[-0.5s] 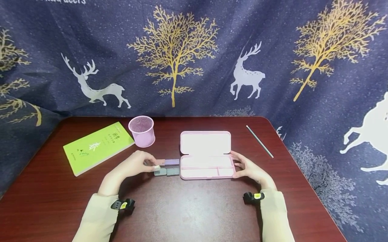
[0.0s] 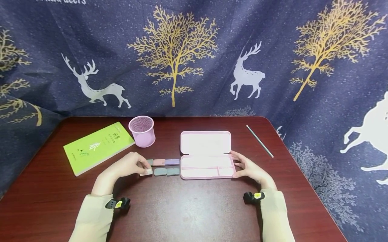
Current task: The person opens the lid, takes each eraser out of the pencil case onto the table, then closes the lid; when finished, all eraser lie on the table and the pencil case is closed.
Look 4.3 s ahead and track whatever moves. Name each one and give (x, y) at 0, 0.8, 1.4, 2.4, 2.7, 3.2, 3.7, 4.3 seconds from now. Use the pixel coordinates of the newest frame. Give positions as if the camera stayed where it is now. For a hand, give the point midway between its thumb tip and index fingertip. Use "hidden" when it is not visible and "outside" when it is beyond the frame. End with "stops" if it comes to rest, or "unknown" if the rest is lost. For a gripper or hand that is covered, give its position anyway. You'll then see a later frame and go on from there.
left hand: (147, 172) (148, 173) (148, 172) (155, 164) (161, 156) (172, 141) (178, 137) (181, 137)

